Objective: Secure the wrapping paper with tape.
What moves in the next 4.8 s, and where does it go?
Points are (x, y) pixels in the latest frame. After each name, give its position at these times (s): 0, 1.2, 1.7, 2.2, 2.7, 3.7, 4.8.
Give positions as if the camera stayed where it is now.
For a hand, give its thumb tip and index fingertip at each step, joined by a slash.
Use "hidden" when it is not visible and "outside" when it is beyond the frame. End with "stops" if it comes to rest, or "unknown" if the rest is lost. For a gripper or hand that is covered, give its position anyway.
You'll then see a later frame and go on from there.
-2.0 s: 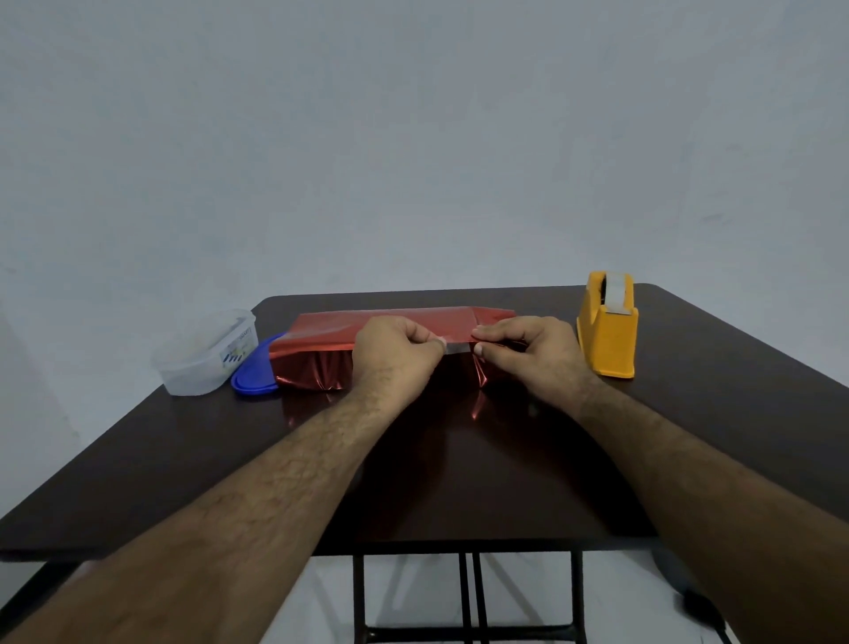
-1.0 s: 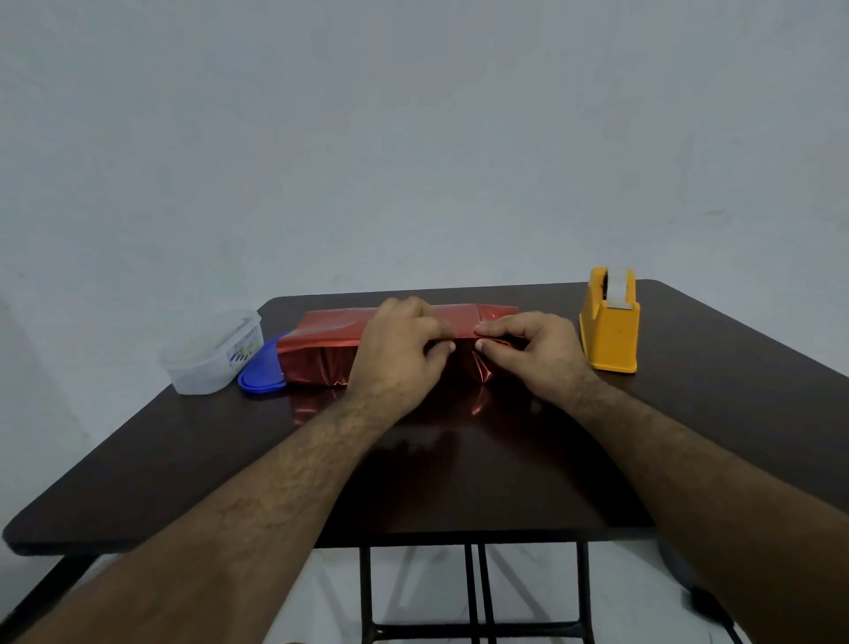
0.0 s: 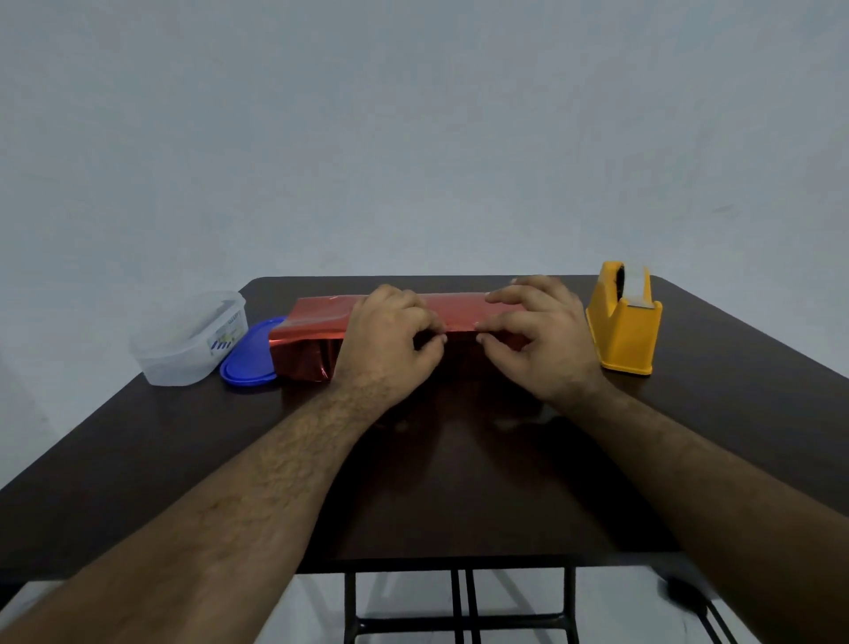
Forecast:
strip of clear tape: hidden hidden hidden hidden hidden (633, 357) (412, 290)
left hand: (439, 340)/(438, 333) (446, 332)/(456, 322) (612, 288)/(617, 292) (637, 300)/(626, 307) (641, 293)/(642, 294) (625, 351)/(609, 345) (390, 273)/(390, 275)
right hand: (485, 335)/(482, 325) (510, 330)/(499, 318) (647, 338)/(674, 304) (632, 341)/(651, 312) (635, 339)/(655, 310) (629, 362)/(652, 313) (429, 295)/(436, 303)

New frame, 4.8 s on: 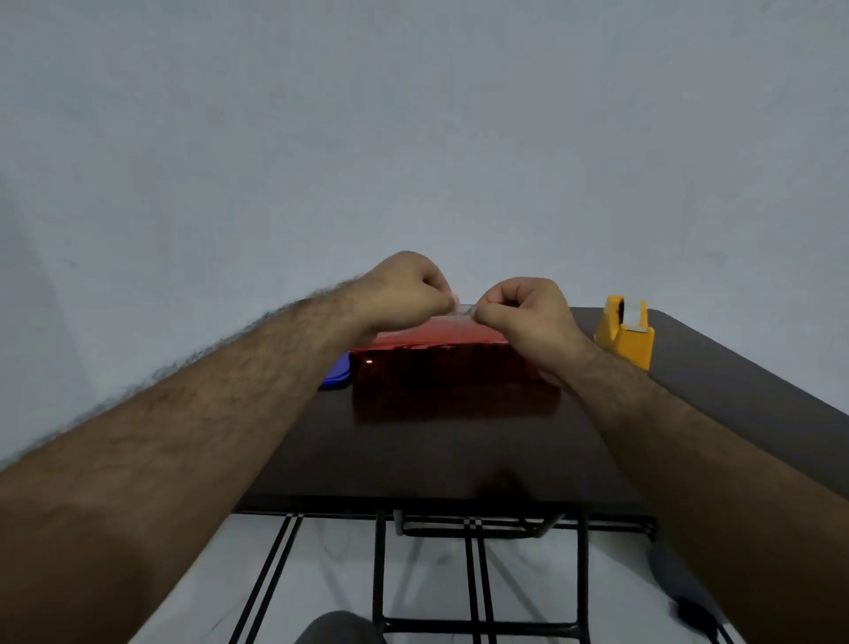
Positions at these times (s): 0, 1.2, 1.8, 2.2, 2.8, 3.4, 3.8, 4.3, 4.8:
red foil-wrapped box: (448, 355) (431, 346) (430, 346) (428, 346) (428, 347) (433, 347) stops
strip of clear tape: (464, 311) (408, 339) (401, 344) (399, 345) hidden hidden hidden hidden hidden
left hand: (450, 299)/(449, 300) (391, 344)/(391, 335) (389, 345)/(390, 334) (385, 348)/(389, 334) (384, 348)/(388, 336) (394, 351)/(398, 342) (379, 340)/(383, 333) (390, 339)/(390, 335) (386, 343)/(392, 330)
right hand: (476, 315)/(482, 321) (421, 340)/(428, 346) (409, 347)/(417, 350) (409, 342)/(422, 353) (431, 346)/(452, 358) (420, 350)/(418, 343) (423, 350)/(421, 337) stops

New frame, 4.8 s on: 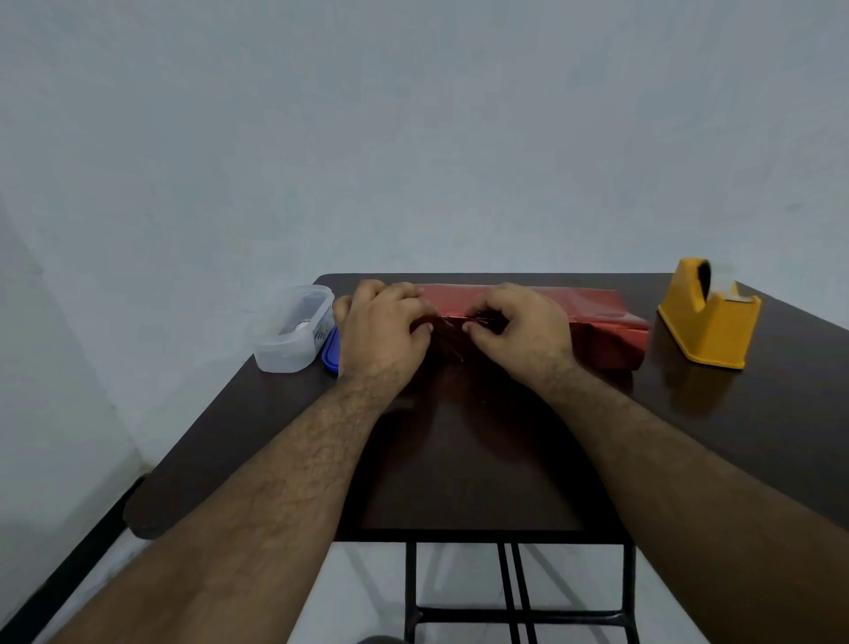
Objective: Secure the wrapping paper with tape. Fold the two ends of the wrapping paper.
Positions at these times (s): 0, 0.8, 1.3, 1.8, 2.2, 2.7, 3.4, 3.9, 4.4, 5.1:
red foil-wrapped box: (494, 327) (502, 324) (508, 322) (505, 325) (501, 325) (508, 329) (509, 291) (505, 226) (499, 254) (532, 263)
left hand: (426, 322)/(432, 305) (466, 312)/(441, 233) (475, 321)/(457, 241) (470, 325)/(434, 241) (468, 330)/(413, 230) (459, 326)/(467, 235) (482, 284)/(453, 272) outside/(495, 146) (498, 235)/(483, 216) (546, 283)/(505, 205)
right hand: (467, 326)/(469, 312) (493, 353)/(521, 286) (492, 347)/(522, 288) (495, 311)/(520, 295) (493, 313)/(518, 293) (484, 365)/(516, 283) (475, 349)/(510, 245) (514, 267)/(572, 211) (519, 250)/(529, 230) (534, 277)/(521, 252)

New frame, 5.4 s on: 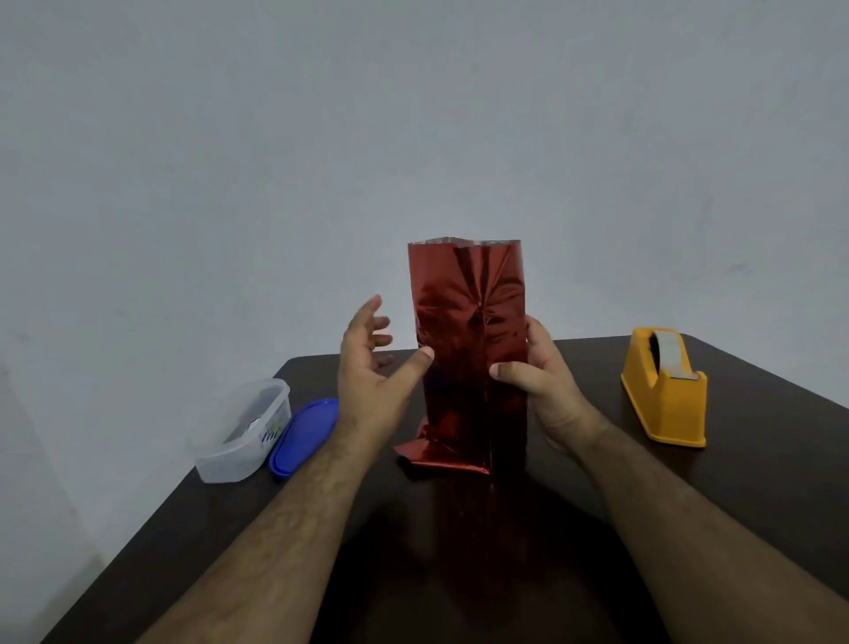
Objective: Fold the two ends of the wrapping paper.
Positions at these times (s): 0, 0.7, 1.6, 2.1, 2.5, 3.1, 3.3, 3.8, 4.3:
red foil-wrapped box: (471, 356) (443, 352) (459, 353) (450, 353) (447, 344) (438, 353) stops
left hand: (428, 355)/(383, 301) (456, 378)/(413, 342) (476, 397)/(421, 332) (483, 389)/(419, 332) (450, 355)/(411, 313) (466, 379)/(392, 309) (465, 391)/(394, 310) (476, 390)/(385, 299) (470, 383)/(397, 301)
right hand: (492, 375)/(493, 327) (498, 262)/(495, 239) (387, 269)/(430, 277) (418, 245)/(430, 261) (392, 232)/(424, 245) (449, 255)/(444, 258) (458, 246)/(450, 246) (454, 261)/(455, 250) (466, 221)/(472, 200)

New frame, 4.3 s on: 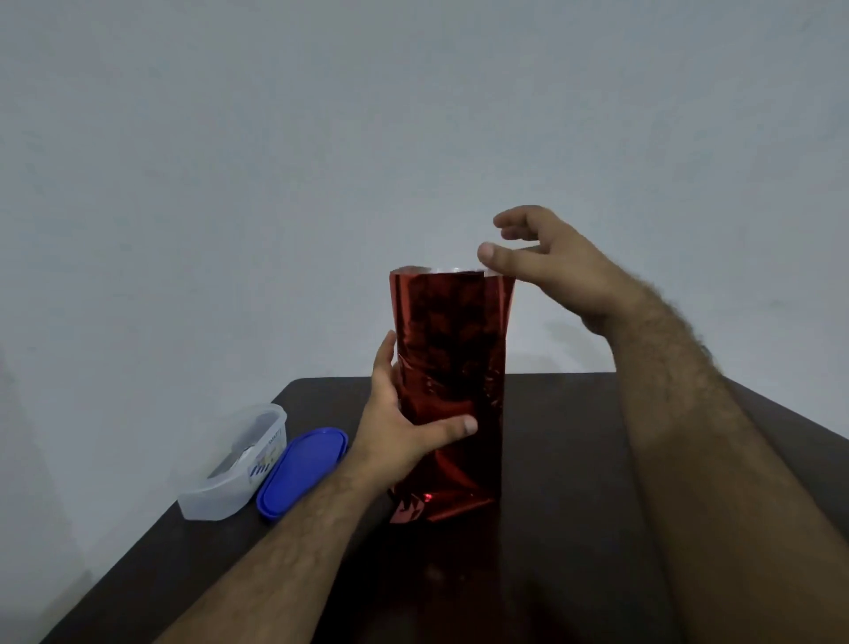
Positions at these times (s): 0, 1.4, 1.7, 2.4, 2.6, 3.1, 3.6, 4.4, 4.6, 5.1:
red foil-wrapped box: (451, 392) (447, 408) (446, 405) (446, 408) (441, 406) (441, 412) (448, 413) (440, 416) (437, 414) (445, 416)
left hand: (479, 426)/(403, 329) (429, 315)/(435, 302) (437, 324)/(441, 305) (437, 311)/(445, 299) (434, 313)/(441, 305) (446, 349)/(442, 310) (436, 307)/(443, 306) (422, 313)/(436, 305) (428, 326)/(439, 307) (443, 325)/(450, 307)
right hand: (479, 249)/(488, 225) (464, 352)/(462, 344) (452, 343)/(445, 320) (444, 284)/(434, 259) (423, 291)/(425, 293) (469, 296)/(452, 288) (496, 308)/(500, 285) (404, 387)/(429, 324) (401, 371)/(430, 319) (593, 339)/(593, 340)

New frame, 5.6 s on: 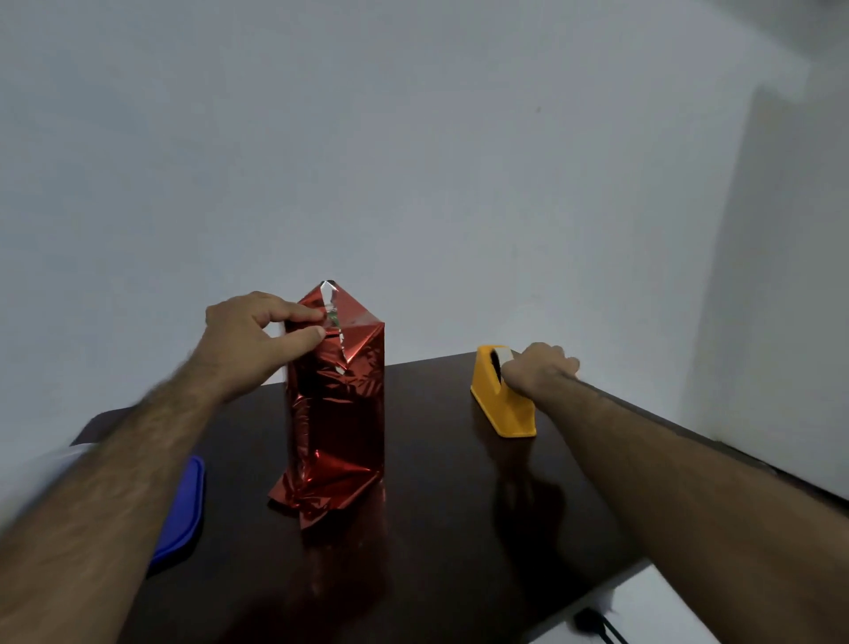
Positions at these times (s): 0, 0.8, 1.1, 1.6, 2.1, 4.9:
strip of clear tape: hidden (520, 376) (522, 391) (475, 351) (413, 298) hidden
left hand: (317, 330)/(322, 309) (316, 328)/(321, 308) (315, 327)/(319, 307) (317, 327)/(319, 309) (318, 329)/(321, 309) (300, 314)/(304, 312)
right hand: (510, 362)/(527, 364) (522, 377)/(534, 375) (516, 399)/(528, 396) (521, 423)/(533, 423) (415, 299)/(410, 308) (332, 306)/(335, 297)

